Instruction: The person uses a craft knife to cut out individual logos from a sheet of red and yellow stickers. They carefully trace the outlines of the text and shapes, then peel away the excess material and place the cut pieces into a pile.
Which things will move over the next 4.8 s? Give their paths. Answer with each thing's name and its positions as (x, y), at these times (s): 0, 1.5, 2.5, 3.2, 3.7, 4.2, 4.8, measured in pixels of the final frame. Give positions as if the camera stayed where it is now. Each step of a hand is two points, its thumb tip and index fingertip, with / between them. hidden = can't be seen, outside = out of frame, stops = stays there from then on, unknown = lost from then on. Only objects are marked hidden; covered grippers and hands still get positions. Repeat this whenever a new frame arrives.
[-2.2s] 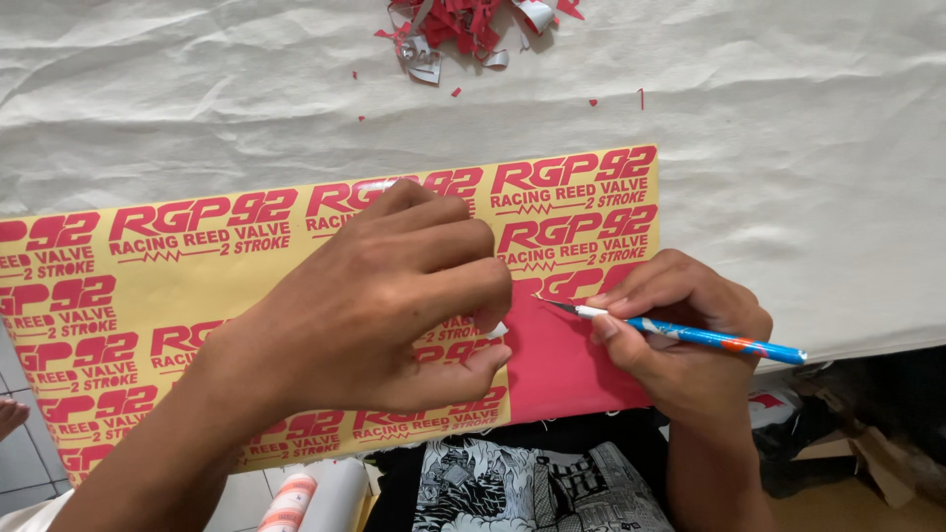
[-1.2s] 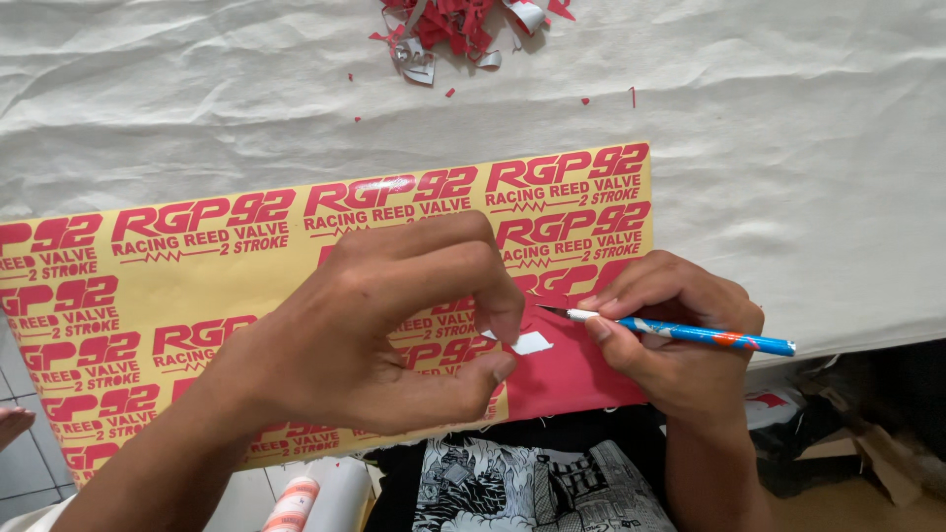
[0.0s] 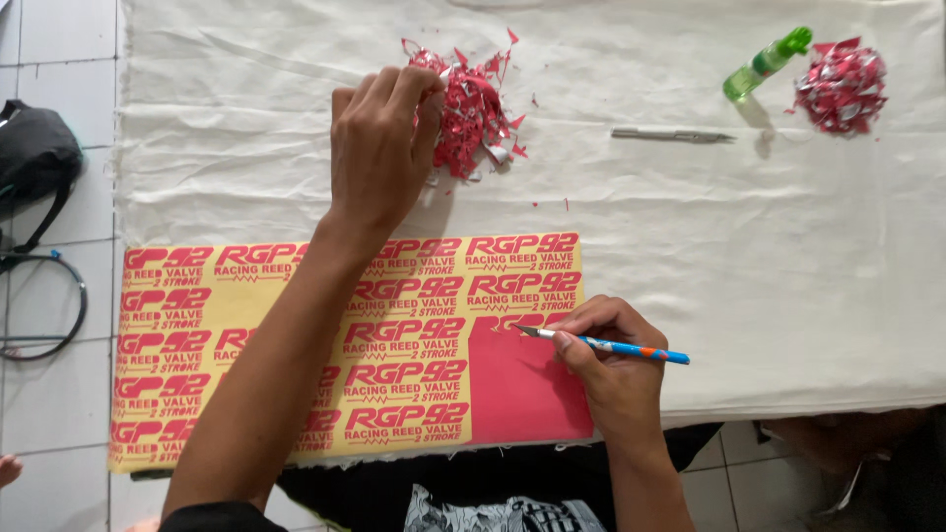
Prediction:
blue-handled craft knife: (603, 344) (686, 97) (663, 284) (660, 282) (657, 285) (651, 297) (685, 288)
left hand: (441, 92)/(438, 92) (348, 84)/(314, 21) (576, 382)/(575, 333) (575, 382)/(574, 333) (575, 381)/(572, 335) (574, 379)/(596, 363) (581, 369)/(591, 347)
right hand: (558, 331)/(567, 335) (641, 75)/(660, 81) (629, 297)/(641, 294) (629, 297)/(637, 293) (626, 301)/(635, 296) (616, 312)/(628, 306) (650, 296)/(662, 292)

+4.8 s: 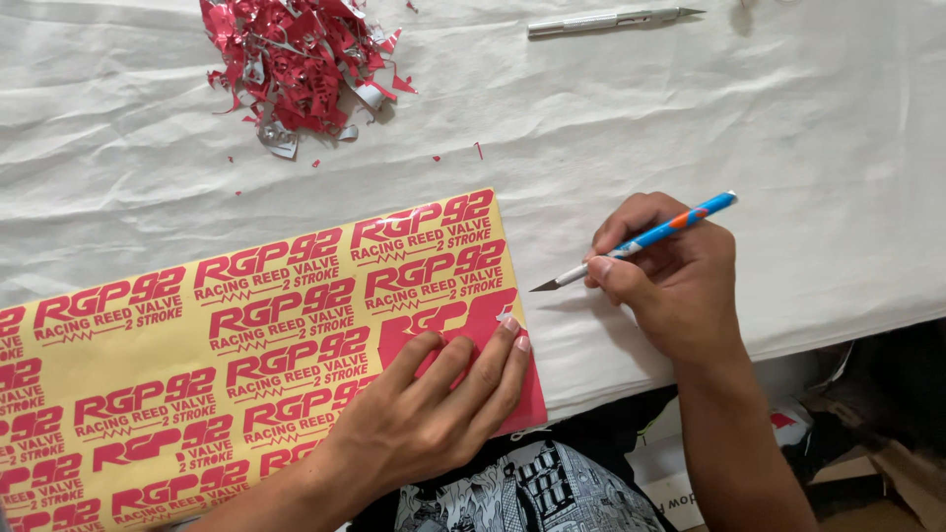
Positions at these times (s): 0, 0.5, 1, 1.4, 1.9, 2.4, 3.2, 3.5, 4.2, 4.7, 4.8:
blue-handled craft knife: (634, 244) (639, 263) (659, 309) (649, 299) (615, 315) (617, 316) (612, 318) (614, 317) (609, 317) (592, 329) (567, 313)
left hand: (507, 382)/(519, 345) (497, 376)/(513, 339) (494, 358)/(504, 338) (479, 361)/(493, 340) (488, 367)/(491, 344) (483, 365)/(491, 344) (494, 376)/(488, 344) stops
right hand: (592, 259)/(606, 253) (598, 263)/(610, 263) (617, 309)/(628, 304) (609, 300)/(620, 298) (567, 318)/(579, 315) (566, 314)/(582, 315) (566, 316)/(580, 319) (569, 317)/(583, 320) (562, 316)/(578, 318) (559, 318)/(545, 307) (509, 327)/(521, 302)

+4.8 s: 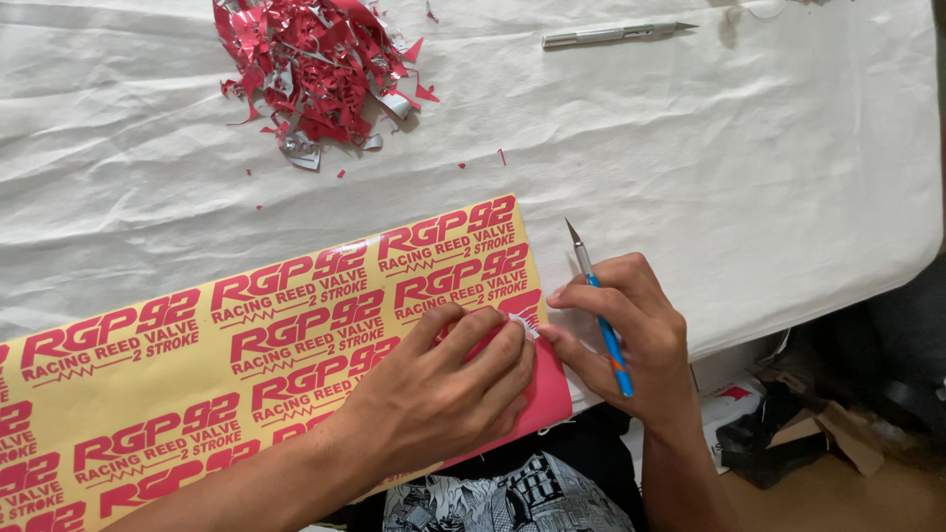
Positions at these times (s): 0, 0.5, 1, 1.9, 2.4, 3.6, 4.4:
blue-handled craft knife: (600, 307) (598, 297) (664, 292) (642, 281) (637, 277) (628, 294) (633, 289)
left hand: (536, 375)/(526, 343) (534, 374)/(524, 344) (525, 376)/(524, 342) (510, 365)/(516, 346) (506, 364)/(514, 349) (504, 359)/(513, 346) (500, 358)/(512, 344)
right hand: (542, 324)/(555, 299) (541, 319)/(553, 293) (695, 291)/(643, 265) (595, 288)/(618, 280) (595, 282)/(609, 278) (579, 300)/(602, 294) (586, 295)/(613, 288)

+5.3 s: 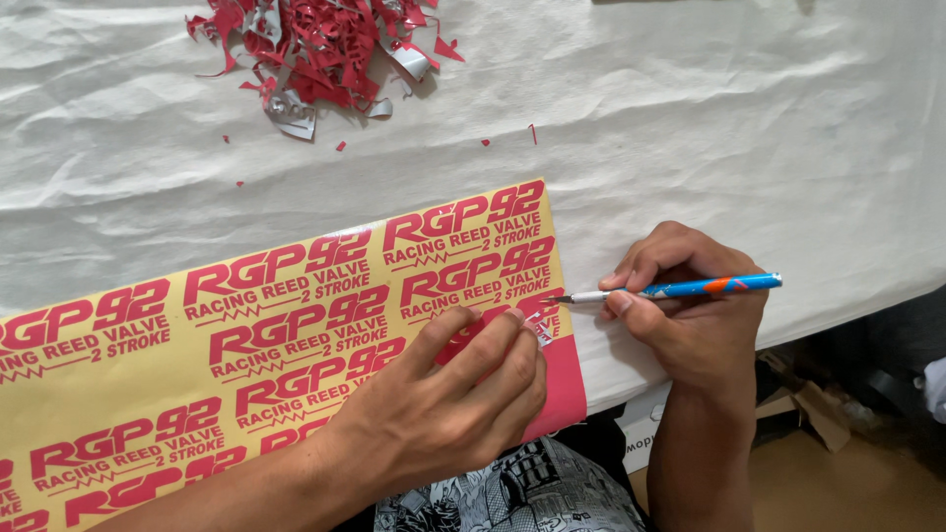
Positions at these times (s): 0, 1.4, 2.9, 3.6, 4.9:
blue-handled craft knife: (664, 291) (667, 307) (668, 299) (685, 296) (693, 306)
left hand: (524, 375)/(535, 354) (524, 372)/(531, 355) (539, 389)/(548, 362) (541, 389)/(540, 365) (556, 373)/(539, 368)
right hand: (612, 288)/(636, 289) (609, 316)/(636, 309) (610, 296)/(636, 298) (633, 291)/(663, 290) (635, 302)/(665, 301)

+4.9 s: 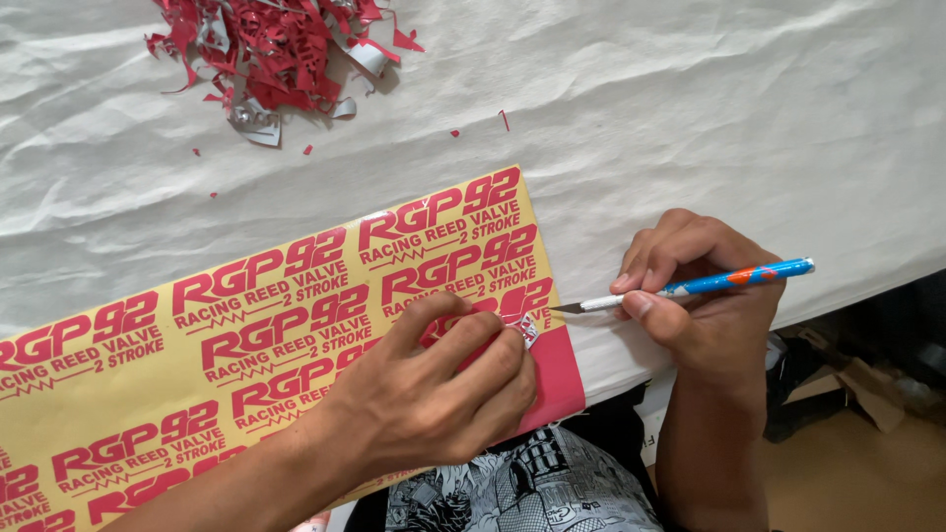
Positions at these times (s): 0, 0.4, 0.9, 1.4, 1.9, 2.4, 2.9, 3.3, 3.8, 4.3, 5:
blue-handled craft knife: (683, 288) (672, 304) (655, 310) (669, 310) (666, 309) (667, 308) (665, 310) (664, 310) (667, 310) (663, 309) (730, 286)
left hand: (531, 365)/(518, 361) (531, 364)/(508, 367) (527, 362)/(516, 361) (535, 354)/(526, 351) (534, 347)/(527, 346) (539, 347)/(528, 347) (544, 352)/(523, 350) (537, 349)/(520, 352) (537, 352)/(516, 356) stops
right hand: (622, 287)/(653, 284) (610, 306)/(639, 302) (586, 307)/(618, 309) (598, 310)/(633, 310) (596, 305)/(630, 310) (595, 305)/(627, 308) (596, 307)/(625, 310) (592, 309)/(624, 311) (597, 308)/(631, 313) (595, 308)/(624, 311) (709, 295)/(660, 268)

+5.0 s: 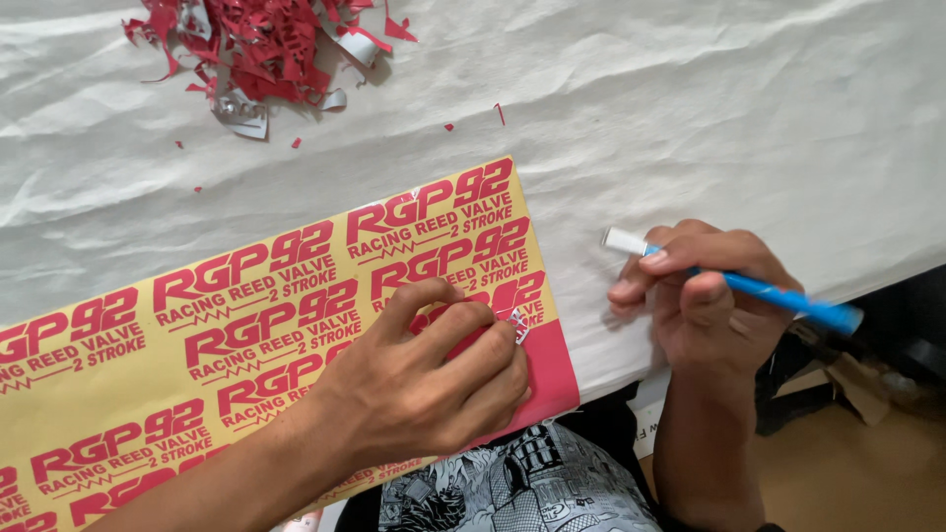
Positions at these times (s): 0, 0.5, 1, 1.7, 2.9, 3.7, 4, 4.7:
blue-handled craft knife: (724, 278) (600, 272) (607, 267) (719, 263) (648, 304) (645, 300) (650, 299) (643, 302)
left hand: (528, 351)/(499, 368) (517, 366)/(489, 375) (523, 377)/(486, 383) (528, 391)/(486, 381) (520, 389)/(470, 386) (521, 381)/(468, 379) stops
right hand: (703, 286)/(654, 260) (521, 315)/(548, 267) (532, 313)/(556, 264) (740, 262)/(709, 244) (600, 310)/(619, 308) (593, 305)/(616, 304) (599, 307)/(622, 301) (595, 311)/(612, 307)

